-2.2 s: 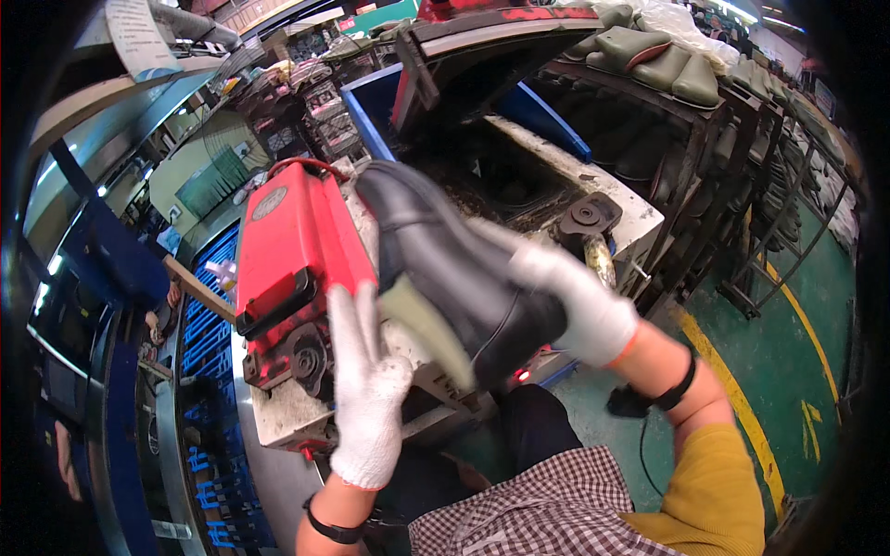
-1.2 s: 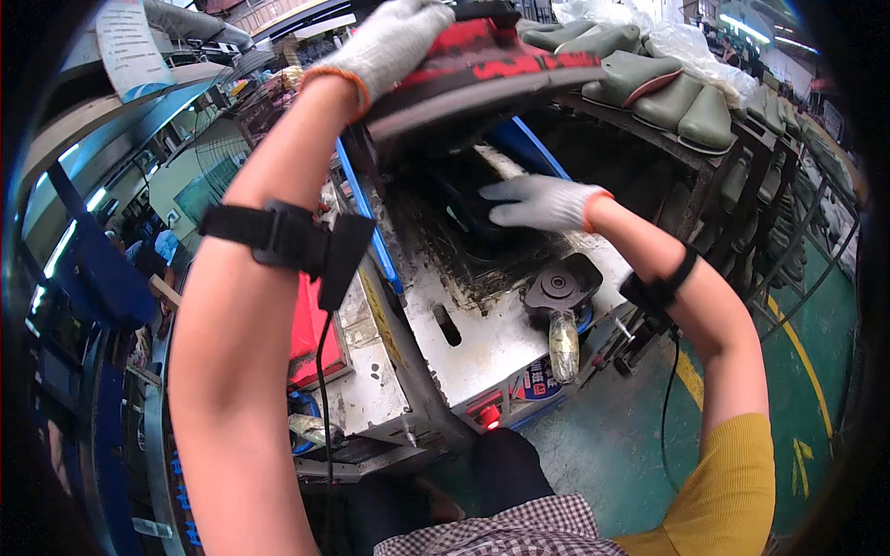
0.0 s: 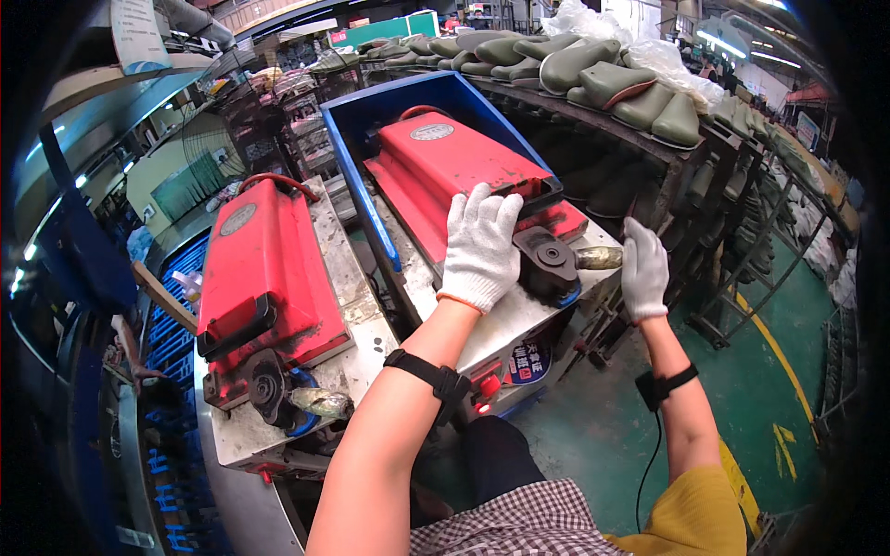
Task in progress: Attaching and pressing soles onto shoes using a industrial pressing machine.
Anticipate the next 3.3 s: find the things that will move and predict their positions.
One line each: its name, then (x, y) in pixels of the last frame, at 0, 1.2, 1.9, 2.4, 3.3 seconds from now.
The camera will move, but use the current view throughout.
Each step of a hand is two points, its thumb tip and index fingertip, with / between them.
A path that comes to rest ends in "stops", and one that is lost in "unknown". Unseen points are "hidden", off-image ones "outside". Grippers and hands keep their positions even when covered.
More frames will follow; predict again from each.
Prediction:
red press lid with black handle: (466, 174) (411, 203) stops
left hand: (503, 240)/(519, 198) (293, 312)/(275, 324) (293, 312)/(274, 318) (294, 312)/(273, 319) (310, 303)/(287, 293)
right hand: (630, 242)/(629, 224) (558, 198)/(540, 180) (559, 196)/(541, 178) (562, 194)/(543, 177) (562, 190)/(551, 175)

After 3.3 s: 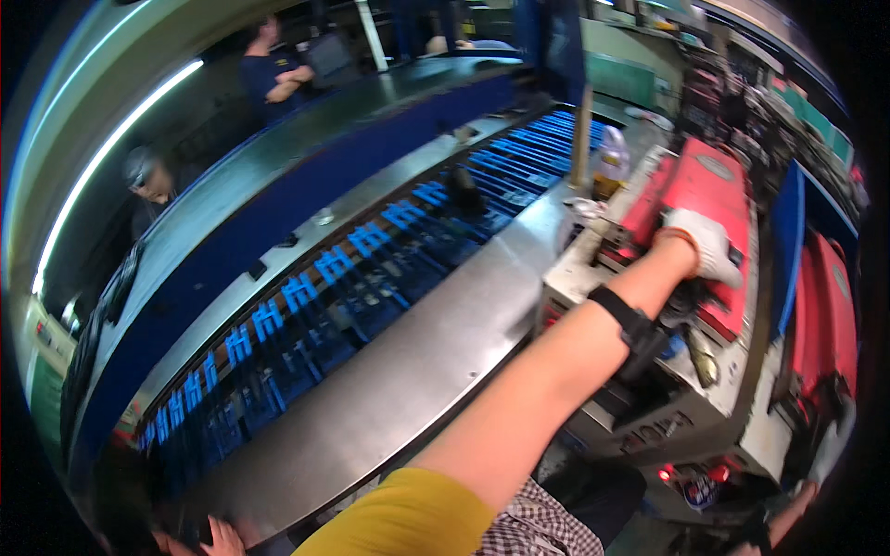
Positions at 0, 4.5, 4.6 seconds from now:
left hand: (734, 286)/(712, 256) (712, 287)/(698, 257) (713, 289)/(697, 258)

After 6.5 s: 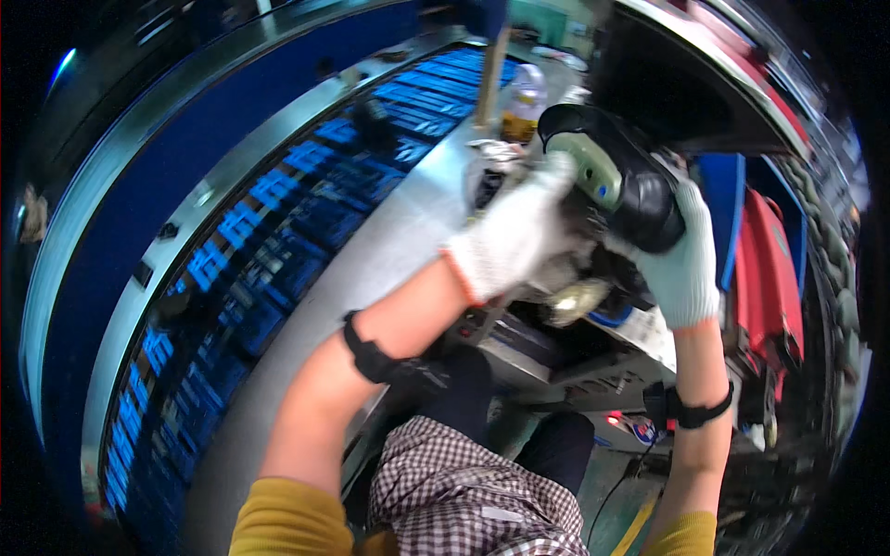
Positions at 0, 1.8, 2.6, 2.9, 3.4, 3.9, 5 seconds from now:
black shoe on a green last: (612, 174) (343, 162) stops
black shoe on a green last: hidden (201, 312) (636, 176) (628, 173) (648, 173) hidden hidden
red press lid with black handle: (709, 69) (709, 69) (709, 69) (709, 69) (701, 85) (651, 170) (626, 157)
cam latch with taped lever: (591, 289) (591, 289) (591, 289) (591, 289) (591, 289) (528, 276) (633, 277)
left hand: (549, 161)/(588, 160) (181, 312)/(195, 298) (598, 145)/(594, 132) (702, 102)/(693, 11) (743, 46)/(719, 25) (699, 220)/(658, 212) (743, 321)/(758, 296)
right hand: (671, 192)/(648, 164) (666, 311)/(673, 285) (681, 161)/(654, 139) (609, 179)/(625, 163) (663, 194)/(669, 174) (557, 340)/(519, 311) (773, 420)/(770, 420)

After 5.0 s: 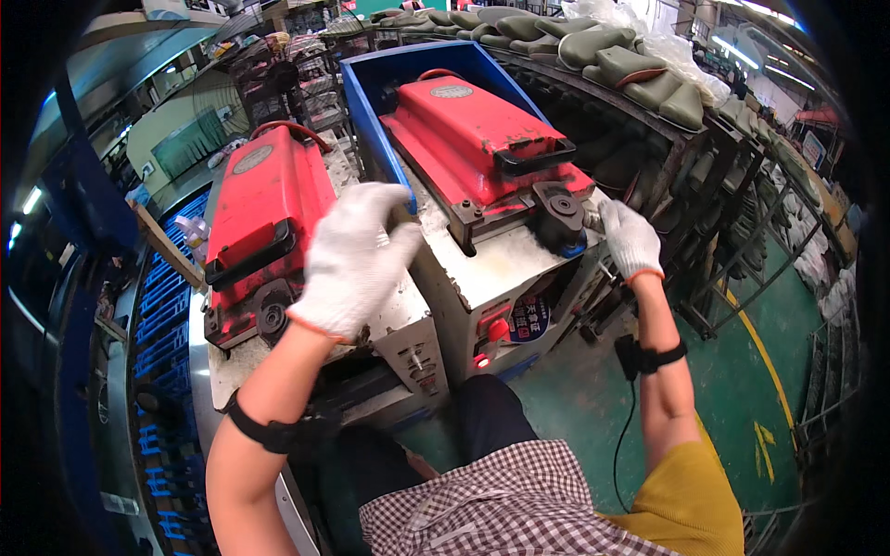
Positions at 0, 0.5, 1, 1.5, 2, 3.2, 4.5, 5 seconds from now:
black shoe on a green last: hidden hidden (483, 147) (433, 177) (193, 413) (132, 463) stops
red press lid with black handle: (476, 139) (492, 110) (518, 39) (461, 49) stops
cam latch with taped lever: (577, 215) (562, 232) stops
left hand: (405, 224)/(396, 190) (499, 172)/(504, 127) (489, 34)/outside (355, 162)/(360, 158) (192, 434)/(195, 412) (240, 460)/(217, 450) (233, 463)/(221, 456) unknown
right hand: (604, 203)/(608, 204) (562, 199)/(555, 183) (487, 147)/(494, 127) (516, 151)/(477, 177) (313, 321)/(291, 290) (327, 323)/(307, 286) (317, 326)/(296, 285) (318, 327)/(295, 286)

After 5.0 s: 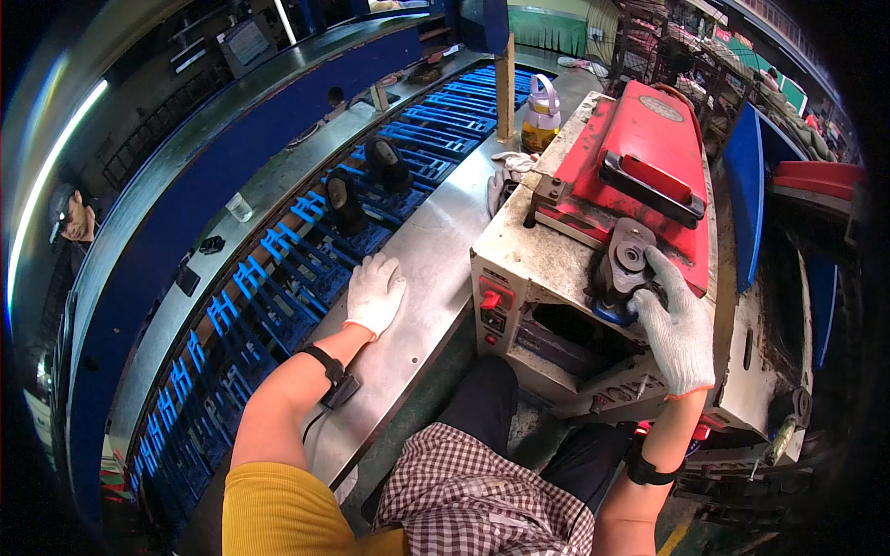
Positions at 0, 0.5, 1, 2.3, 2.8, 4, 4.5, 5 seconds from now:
black shoe on a green last: hidden hidden (170, 341) (193, 367) (534, 275) (810, 294) hidden hidden
red press lid with black handle: (818, 188) (818, 188) (818, 188) (818, 188) (818, 188) (843, 202) (802, 277) (798, 277)
right hand: (641, 298)/(654, 250) (642, 297)/(655, 249) (643, 299)/(656, 252) (644, 299)/(652, 252) (594, 371)/(635, 285) (784, 304)/(795, 275) (744, 437)/(764, 406) (804, 440)/(819, 424)

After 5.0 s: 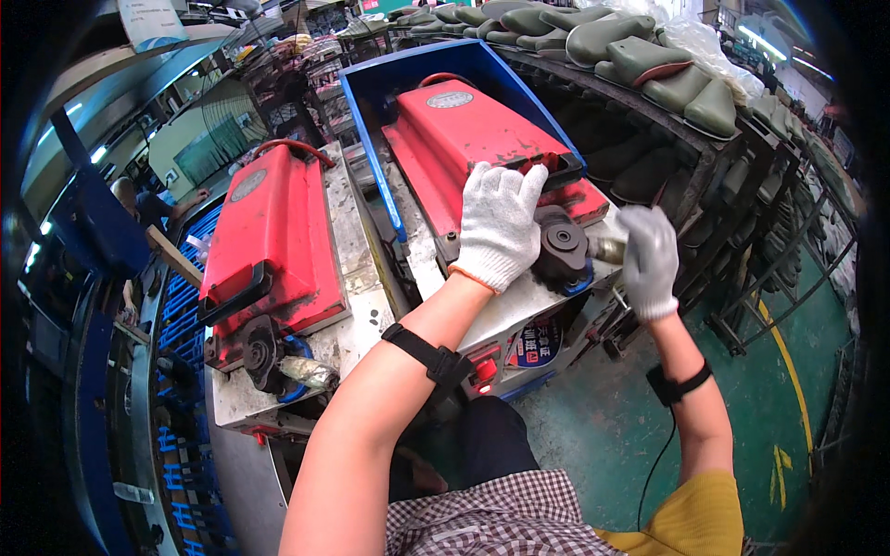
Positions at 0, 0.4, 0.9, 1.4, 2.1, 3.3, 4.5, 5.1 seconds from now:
left hand: (529, 213)/(546, 171) (493, 230)/(504, 183) (268, 293)/(254, 291) (286, 286)/(271, 299) (286, 293)/(274, 297) (286, 296)/(273, 293) stops
right hand: (630, 243)/(624, 218) (540, 199)/(531, 170) (539, 190)/(536, 177) stops

